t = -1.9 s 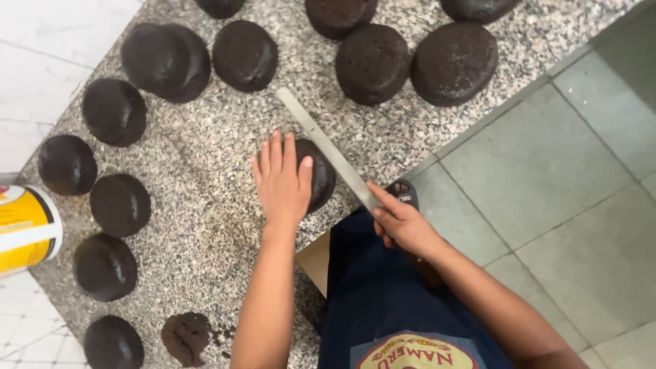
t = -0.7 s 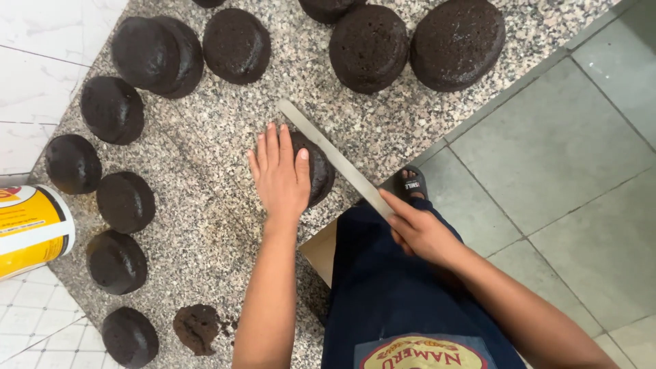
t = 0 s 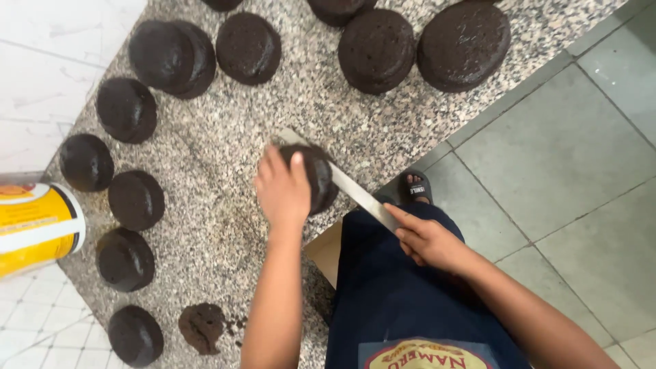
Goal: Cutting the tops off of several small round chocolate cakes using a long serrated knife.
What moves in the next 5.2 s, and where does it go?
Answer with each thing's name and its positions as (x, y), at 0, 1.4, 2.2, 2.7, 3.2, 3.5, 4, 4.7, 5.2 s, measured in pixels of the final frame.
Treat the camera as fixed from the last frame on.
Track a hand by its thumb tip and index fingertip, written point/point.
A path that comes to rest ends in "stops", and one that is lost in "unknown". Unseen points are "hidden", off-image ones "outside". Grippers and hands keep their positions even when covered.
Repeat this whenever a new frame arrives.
long serrated knife: (371, 206) (342, 182) (338, 202) (349, 162) (347, 187) (364, 213) (347, 178) (326, 231) (344, 237)
round chocolate cake: (308, 179) (289, 183) (278, 179) (295, 165) (293, 171) (293, 169) (296, 160) (304, 163) (304, 163)
left hand: (294, 158)/(268, 147) (311, 211)/(286, 188) (307, 203)/(275, 172) (328, 206)/(286, 168) (321, 201)/(282, 162) (324, 199)/(281, 165) (323, 197)/(265, 174) (292, 184)/(247, 167) (290, 175)/(278, 160)
right hand: (399, 231)/(387, 203) (367, 207)/(354, 182) (362, 220)/(347, 194) (374, 186)/(359, 160) (373, 208)/(355, 181) (396, 241)/(379, 212) (372, 201)/(357, 175) (348, 241)/(331, 217) (377, 257)/(359, 231)

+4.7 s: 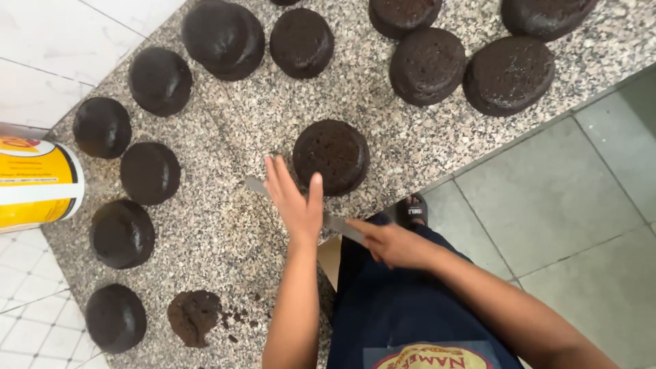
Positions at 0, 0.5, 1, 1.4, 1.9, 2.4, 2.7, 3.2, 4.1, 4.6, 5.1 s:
long serrated knife: (343, 228) (361, 236) (403, 232) (409, 175) (373, 179) (371, 180) (370, 179) (363, 180) (396, 204) (381, 214) (370, 175)
round chocolate cake: (331, 158) (331, 158) (331, 158) (339, 151) (317, 177) (316, 181) (316, 180) (317, 180) (317, 179) (315, 176) (309, 171)
round chocolate cake top layer: hidden (329, 161) (210, 199) stops
left hand: (320, 175)/(276, 154) (317, 168)/(304, 153) (194, 197)/(168, 198) (349, 125)/(339, 111) (333, 203)/(310, 166) (339, 219)/(324, 174) (340, 217)/(325, 173) (342, 213)/(326, 173) (339, 210)/(323, 171) (340, 203)/(321, 168) (339, 209)/(314, 170)
right hand: (365, 240)/(349, 215) (393, 258)/(376, 231) (437, 261)/(417, 234) (422, 206)/(419, 178) (394, 205)/(383, 177) (389, 205)/(379, 179) (391, 207)/(381, 181) (384, 207)/(374, 180) (421, 231)/(406, 203) (405, 240)/(393, 210) (392, 201)/(379, 173)

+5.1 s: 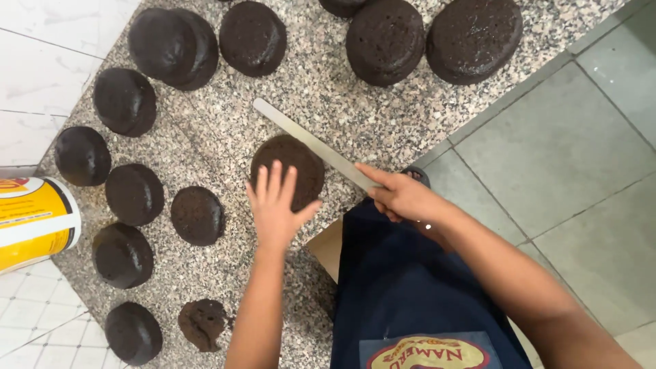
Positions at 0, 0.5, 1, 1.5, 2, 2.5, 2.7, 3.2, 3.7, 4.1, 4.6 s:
long serrated knife: (347, 170) (341, 179) (376, 198) (384, 200) (366, 206) (352, 171) (368, 192) (346, 207) (337, 238) (256, 252) (389, 217)
round chocolate cake: (288, 172) (290, 168) (301, 172) (292, 167) (293, 166) (299, 162) (299, 159) (307, 157) (318, 154) stops
round chocolate cake top layer: (197, 215) (197, 215) (197, 215) (197, 215) (197, 215) (197, 215) (197, 215) (197, 215) (197, 215) (184, 224) (305, 159)
left hand: (324, 206)/(292, 170) (318, 193)/(290, 162) (344, 204)/(303, 174) (318, 195)/(292, 161) (320, 192)/(293, 160) (329, 194)/(294, 163) (323, 188)/(291, 158) (327, 187)/(293, 155) (258, 205)/(229, 186) (201, 220)/(182, 212) (333, 189)/(308, 161)
right hand: (373, 194)/(358, 166) (369, 203)/(353, 176) (401, 225)/(387, 195) (410, 223)/(393, 196) (389, 229)/(374, 198) (374, 195)/(360, 167) (394, 220)/(379, 190) (372, 226)/(355, 198) (355, 250)/(339, 225) (272, 259)/(253, 238) (412, 242)/(397, 212)

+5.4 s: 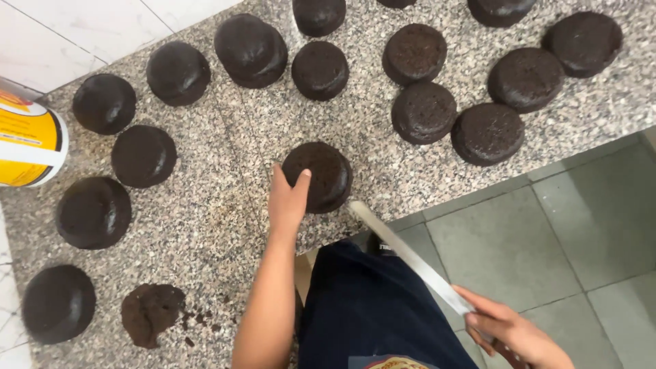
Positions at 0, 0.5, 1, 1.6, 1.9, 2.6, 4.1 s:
long serrated knife: (436, 282) (432, 196) (300, 249) (330, 234) (340, 241) (303, 286) (250, 201)
round chocolate cake: (317, 178) (328, 181) (167, 306) outside stops
round chocolate cake top layer: (316, 175) (327, 181) (161, 308) outside stops
left hand: (306, 170)/(277, 159) (312, 191)/(302, 171) (132, 349)/(135, 330) outside (198, 321)/(178, 323) (226, 256)/(223, 253) (176, 236)/(224, 195)
right hand: (464, 314)/(450, 291) (438, 228)/(440, 198) (332, 278)/(319, 251) (352, 270)/(346, 239) (370, 278)/(357, 250) (331, 303)/(312, 273) (267, 211)/(294, 207)

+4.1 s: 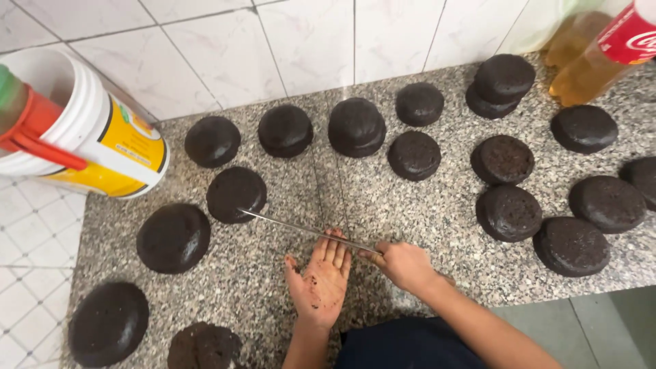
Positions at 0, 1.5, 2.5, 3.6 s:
long serrated knife: (343, 242) (335, 246) (343, 244) (319, 247)
left hand: (285, 255)/(330, 230) (278, 246)/(320, 215) (295, 256)/(353, 246) (273, 230)/(307, 201)
right hand: (362, 255)/(380, 258) (359, 258)/(375, 259) (363, 256)/(384, 257) (351, 259)/(358, 286)

